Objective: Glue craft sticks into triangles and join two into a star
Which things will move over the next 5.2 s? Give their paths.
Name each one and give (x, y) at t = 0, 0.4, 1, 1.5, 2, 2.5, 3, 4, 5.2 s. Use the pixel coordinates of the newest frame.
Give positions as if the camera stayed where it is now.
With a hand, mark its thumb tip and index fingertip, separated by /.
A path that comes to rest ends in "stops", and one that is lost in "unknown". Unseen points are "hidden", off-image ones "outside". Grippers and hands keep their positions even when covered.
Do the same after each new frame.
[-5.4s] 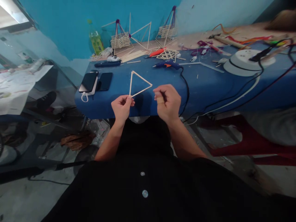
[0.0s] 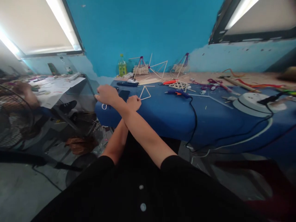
single craft stick triangle: (145, 94) (141, 95) (149, 94) (148, 98) (154, 99) (157, 102) (154, 99) (152, 87) (148, 80)
orange utility knife: (169, 82) (169, 82) (169, 82) (169, 82) (169, 82) (169, 82) (169, 82) (162, 75) (156, 83)
bunch of craft stick triangles: (179, 86) (179, 86) (179, 86) (179, 86) (179, 86) (179, 86) (179, 86) (179, 86) (176, 74)
left hand: (142, 99)/(140, 97) (141, 97)/(139, 96) (140, 100)/(140, 102) (139, 94)/(138, 102) (142, 97)/(140, 104) (145, 100)/(140, 108) (145, 90)/(144, 98) (150, 96)/(150, 97) (147, 97)/(148, 98)
right hand: (94, 97)/(98, 98) (140, 86)/(139, 89) (156, 99)/(154, 96) (154, 96)/(153, 96) (158, 95)/(159, 97) (162, 99)/(162, 102) (162, 96)/(162, 97) (162, 79)/(163, 76) (182, 73)/(180, 74)

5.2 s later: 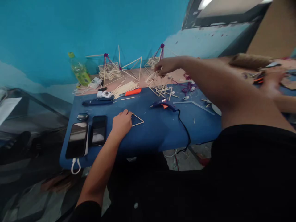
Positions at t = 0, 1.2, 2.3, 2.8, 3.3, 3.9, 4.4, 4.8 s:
single craft stick triangle: (136, 120) (136, 120) (136, 120) (136, 120) (136, 120) (136, 120) (122, 132) (126, 125)
six-pointed craft stick star: hidden hidden (162, 88) (162, 88) (157, 93) (149, 101) (140, 125) (141, 126)
bunch of craft stick triangles: (154, 77) (120, 105) stops
small bunch of craft stick triangles: (163, 91) (163, 91) (153, 68) (125, 93) stops
left hand: (129, 118)/(130, 116) (139, 134)/(136, 127) (138, 133)/(136, 126) (133, 128)/(135, 127) (126, 127)/(130, 120) (119, 133)/(123, 130) (123, 149)/(127, 144) (125, 143)/(130, 138)
right hand: (160, 74)/(157, 74) (138, 77)/(132, 76) (161, 73)/(160, 73) unknown

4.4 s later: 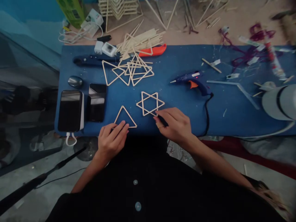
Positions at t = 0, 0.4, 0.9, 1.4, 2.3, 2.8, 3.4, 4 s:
single craft stick triangle: (124, 120) (125, 115) (127, 115) (145, 108) (149, 106) (149, 106) (141, 105) (126, 111)
blue hot glue gun: (193, 80) (193, 80) (193, 80) (193, 80) (193, 80) (193, 80) (193, 80) (221, 71)
left hand: (124, 129)/(129, 125) (127, 123)/(134, 120) (126, 125)/(134, 122) (146, 123)/(156, 122) (139, 114)/(141, 113) (138, 114)/(144, 113) (130, 115)/(135, 114) (133, 119)/(131, 103)
right hand: (157, 116)/(156, 113) (161, 115)/(158, 116) (163, 120)/(159, 121) (160, 120)/(154, 116) (161, 115)/(157, 113) (161, 113)/(159, 112) (171, 108)/(170, 103) (210, 92)/(217, 82)

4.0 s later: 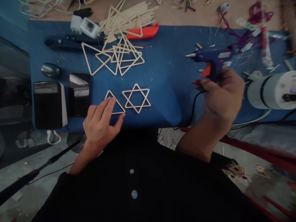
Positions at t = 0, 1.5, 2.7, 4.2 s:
blue hot glue gun: (212, 59) (164, 95) (161, 99) (171, 98)
left hand: (121, 114)/(116, 96) (144, 113)/(126, 90) (146, 115)/(125, 87) (143, 113)/(126, 88)
right hand: (199, 83)/(207, 72) (160, 103)/(160, 98) (159, 107)/(158, 102) (167, 108)/(169, 101)

